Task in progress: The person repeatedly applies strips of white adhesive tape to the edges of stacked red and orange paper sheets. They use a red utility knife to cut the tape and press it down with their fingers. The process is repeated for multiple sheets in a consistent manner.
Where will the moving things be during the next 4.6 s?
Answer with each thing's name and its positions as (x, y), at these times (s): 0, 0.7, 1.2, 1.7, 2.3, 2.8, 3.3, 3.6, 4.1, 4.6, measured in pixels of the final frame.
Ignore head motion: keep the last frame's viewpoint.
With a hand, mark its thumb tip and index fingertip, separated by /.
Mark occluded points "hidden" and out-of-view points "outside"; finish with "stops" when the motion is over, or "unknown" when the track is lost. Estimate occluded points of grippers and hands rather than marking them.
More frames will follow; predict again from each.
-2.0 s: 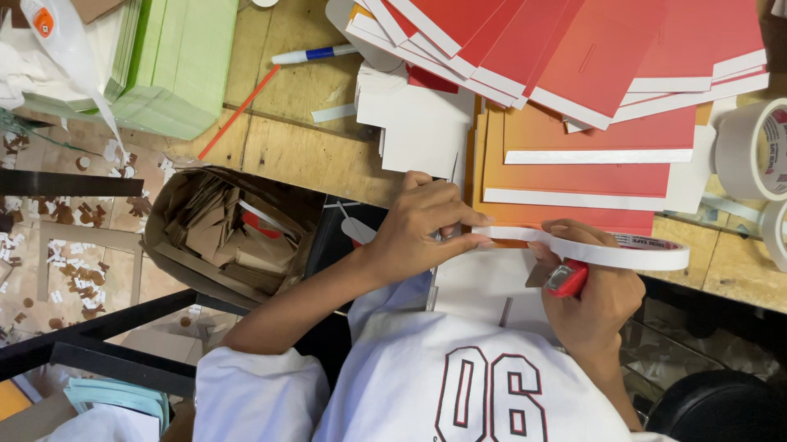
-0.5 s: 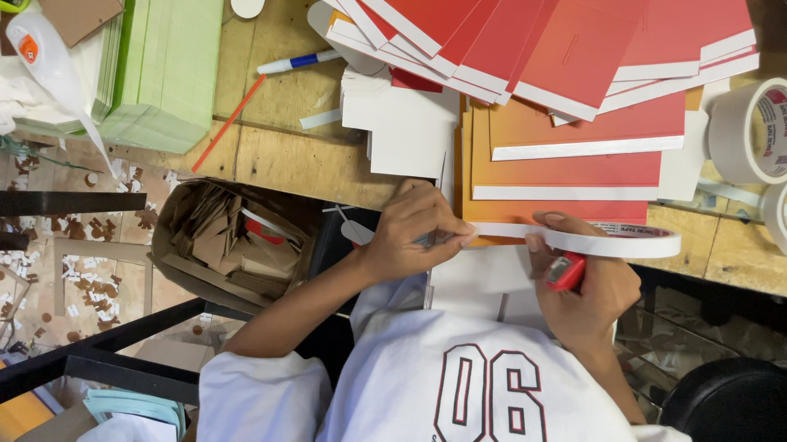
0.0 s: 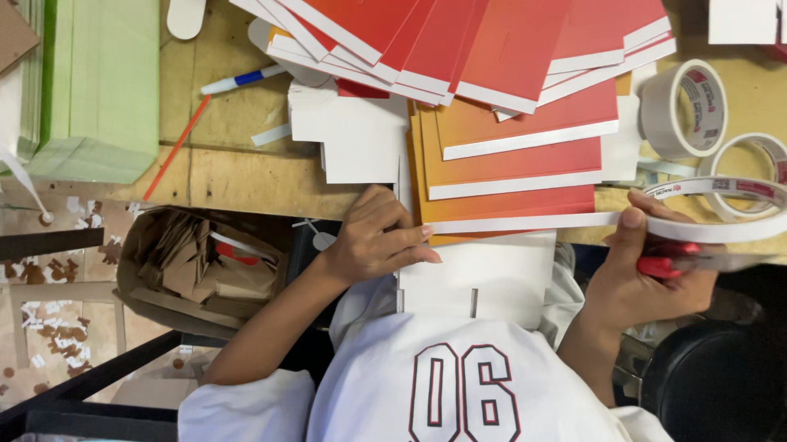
narrow white tape roll: (716, 210) (703, 198) (694, 195) (699, 187) (633, 173) (659, 163) (774, 229) outside (664, 179) (665, 173)
red utility knife: (679, 260) (646, 230) (628, 226) (627, 230) (624, 279) (712, 277) (740, 301) (756, 309) (628, 232) (621, 217)
red-orange paper sheet: (512, 209) (512, 209) (512, 209) (512, 209) (512, 209) (512, 209) (522, 206) (530, 204) (543, 201) (549, 186)
left hand: (438, 256)/(429, 232) (440, 265)/(433, 229) (531, 307)/(513, 221) (620, 225)/(654, 159) (602, 177)/(601, 161) (607, 182)/(607, 153) (583, 214)/(589, 204) (602, 212)/(598, 206) (548, 194)/(598, 159) (531, 174)/(576, 142)
right hand: (641, 205)/(654, 209) (629, 194)/(642, 202) (611, 194)/(629, 219) (625, 227)/(646, 201) (583, 274)/(623, 225) (630, 276)/(721, 237) (703, 246)/(703, 253) (733, 256)/(735, 261) (608, 208)/(620, 244) (594, 208)/(615, 234)

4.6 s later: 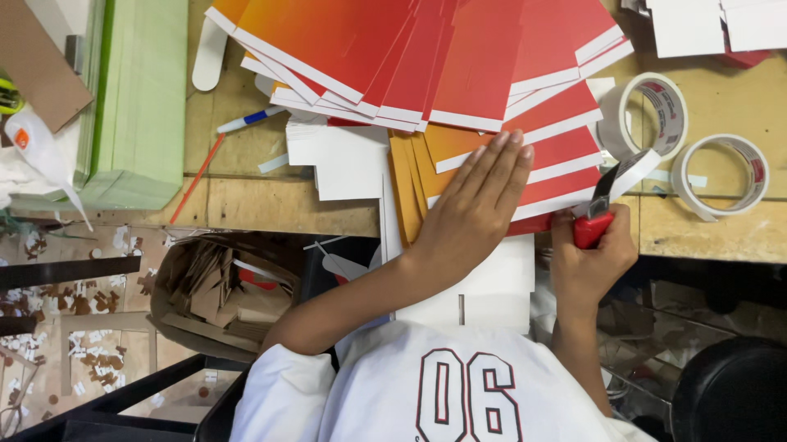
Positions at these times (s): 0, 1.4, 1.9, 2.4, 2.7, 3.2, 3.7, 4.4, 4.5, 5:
narrow white tape roll: (628, 176) (625, 259) (626, 268) (635, 275) (619, 258) (596, 250) (627, 252) (548, 228) (547, 224) (548, 219)
red utility knife: (594, 220) (627, 298) (629, 300) (637, 316) (636, 308) (614, 307) (633, 304) (536, 271) (533, 270) (531, 262)
left hand: (498, 183)/(530, 151) (559, 290)/(540, 262) (541, 278)/(535, 261) (504, 283)/(507, 283) (477, 275)/(450, 244) (498, 267)/(479, 228) (461, 239)/(443, 223) (450, 234)/(436, 230) stops
right hand: (569, 213)/(590, 236) (691, 302)/(662, 295) (704, 310)/(672, 301) (708, 333)/(668, 317) (604, 268)/(603, 264) (567, 268)/(576, 256) (614, 263)/(612, 255) (495, 244)/(506, 237) (493, 239)/(502, 236) (491, 232)/(503, 233)

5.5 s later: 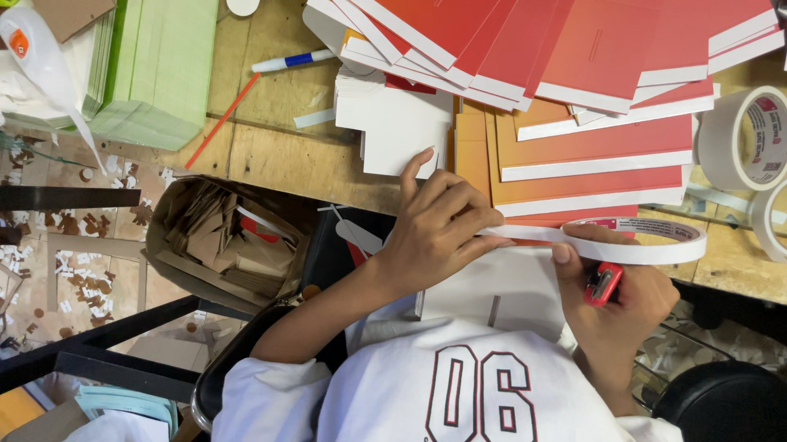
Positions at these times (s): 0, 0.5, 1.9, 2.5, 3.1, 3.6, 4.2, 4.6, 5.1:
narrow white tape roll: (633, 241) (633, 241) (633, 246) (737, 248) (720, 232) (743, 221) (681, 203) (669, 195) (712, 242)
red utility knife: (603, 284) (603, 284) (624, 293) (678, 266) (654, 251) (678, 254) (665, 335) (686, 312) (656, 307)
left hand: (516, 236)/(496, 224) (514, 237)/(497, 225) (472, 249)/(455, 240) (473, 251)/(455, 235) (488, 270)/(457, 240) (607, 303)/(652, 237) (647, 204)/(672, 188) (635, 190)/(652, 180) (668, 289)/(683, 277)
right hand: (562, 240)/(572, 261) (563, 243)/(569, 254) (577, 248)/(579, 246) (666, 220)/(673, 241) (641, 227)/(659, 240) (659, 223)/(674, 249) (619, 329)/(646, 302) (640, 293)/(683, 272) (652, 278)/(662, 280)

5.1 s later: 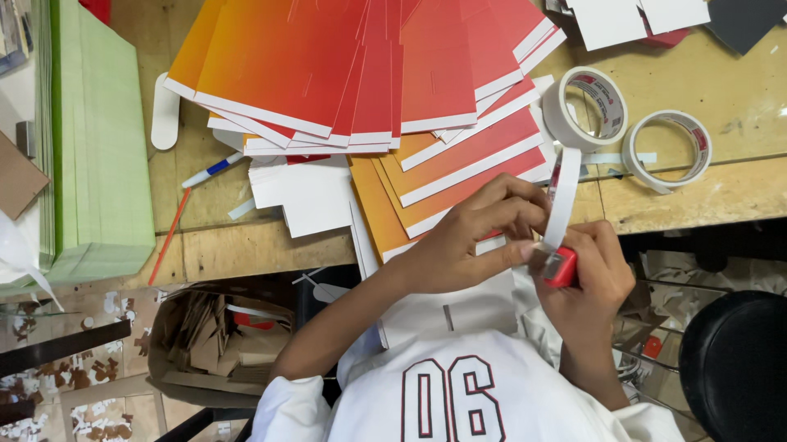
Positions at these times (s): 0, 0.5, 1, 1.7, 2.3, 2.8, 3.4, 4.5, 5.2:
narrow white tape roll: (562, 199) (627, 212) (575, 187) (569, 186) (570, 186) (591, 225) (578, 234) (684, 241) (555, 234)
red utility knife: (558, 266) (633, 254) (558, 218) (558, 214) (560, 213) (621, 260) (593, 276) (712, 297) (551, 288)
red-orange paper sheet: (470, 185) (470, 185) (470, 185) (500, 163) (491, 146) (464, 164) stops
red-orange paper sheet: (400, 241) (400, 241) (443, 220) (499, 194) (487, 175) (440, 198) stops
left hand: (532, 248)/(543, 234) (516, 227)/(512, 199) (511, 204)/(533, 197) (471, 195)/(491, 163) (450, 172)/(468, 137) (535, 280)/(531, 234) (492, 272)/(486, 272) (527, 265)/(550, 181) (444, 243)/(430, 236)
right hand: (547, 244)/(553, 242) (588, 228)/(596, 231) (531, 213)/(564, 238) (524, 207)/(553, 224) (525, 203)/(562, 234) (629, 243)/(614, 239) (628, 262)/(602, 263) (665, 250)/(661, 246) (501, 246)/(514, 234)

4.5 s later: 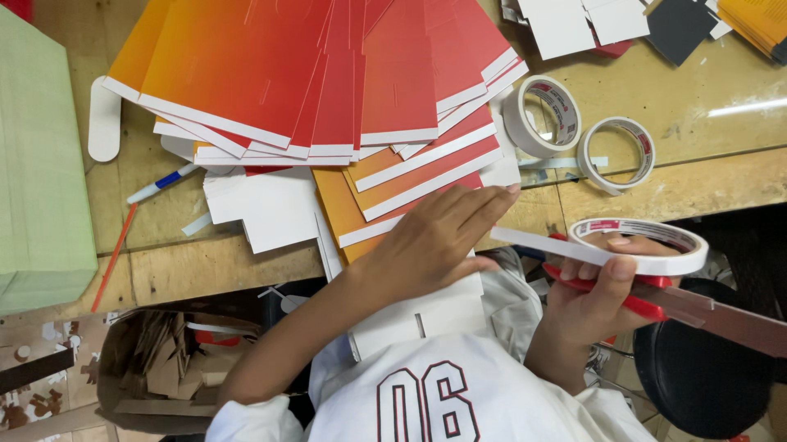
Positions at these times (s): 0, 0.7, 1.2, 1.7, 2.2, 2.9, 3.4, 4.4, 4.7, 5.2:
narrow white tape roll: (637, 247) (520, 242) (494, 234) (495, 231) (490, 230) (486, 232) (482, 217) (562, 190) (560, 190) (557, 178)
red utility knife: (664, 298) (519, 295) (478, 277) (478, 271) (473, 269) (469, 268) (496, 259) (527, 222) (520, 220) (547, 224)
left hand: (495, 272)/(514, 191) (414, 255)/(399, 249) (379, 266)/(367, 259) (380, 261)/(369, 256) (386, 260)/(369, 255) (364, 267)/(375, 256) (363, 267)/(352, 275) (375, 301)/(349, 275) (421, 310)/(398, 251) (505, 255)/(498, 214)
right hand: (621, 256)/(617, 251) (470, 256)/(481, 243) (438, 247)/(452, 235) (439, 240)/(454, 231) (433, 241)/(450, 231) (434, 242)/(448, 232) (447, 237)/(460, 235) (506, 200)/(525, 207) (510, 198)/(519, 205) (515, 197)/(535, 228)

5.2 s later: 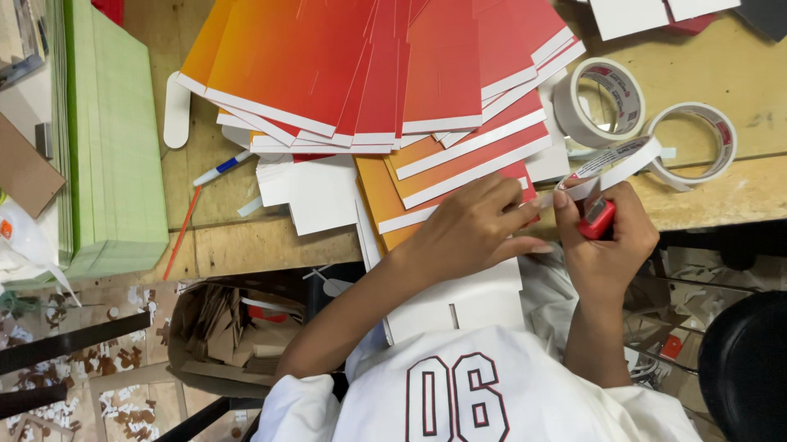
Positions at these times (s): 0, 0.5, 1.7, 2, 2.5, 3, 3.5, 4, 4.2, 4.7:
narrow white tape roll: (610, 167) (649, 174) (505, 164) (490, 166) (607, 202) (662, 216) (625, 190) (583, 180) (583, 184) (613, 194)
red utility knife: (596, 216) (606, 214) (589, 264) (679, 257) (589, 273) (652, 275) (611, 245) (572, 232) (572, 230) (602, 255)
red-orange paper sheet: (472, 161) (472, 161) (472, 161) (472, 161) (472, 161) (472, 161) (472, 161) (502, 149) (521, 146) (458, 139)
red-orange paper sheet: (437, 201) (437, 201) (437, 201) (437, 201) (437, 201) (437, 201) (437, 201) (494, 179) (521, 167) (447, 168)
red-orange paper sheet: (408, 235) (408, 235) (408, 235) (408, 235) (408, 235) (438, 225) (467, 216) (498, 206) (521, 195) (491, 187)
left hand: (547, 247)/(541, 203) (538, 268)/(517, 213) (485, 177)/(496, 199) (464, 167)/(471, 195) (570, 261)/(592, 195) (523, 215)/(534, 200) (524, 209)/(541, 197) (452, 206)/(485, 164) (485, 179)/(510, 141) (496, 229)/(491, 189)
right hand: (561, 187)/(583, 220) (584, 183)/(605, 198) (545, 265)/(566, 213) (624, 234)/(661, 197) (556, 241)/(565, 243) (612, 233)/(621, 251) (580, 218)/(591, 221) (551, 213)/(567, 217) (551, 212)/(564, 220) (572, 224)/(583, 212)

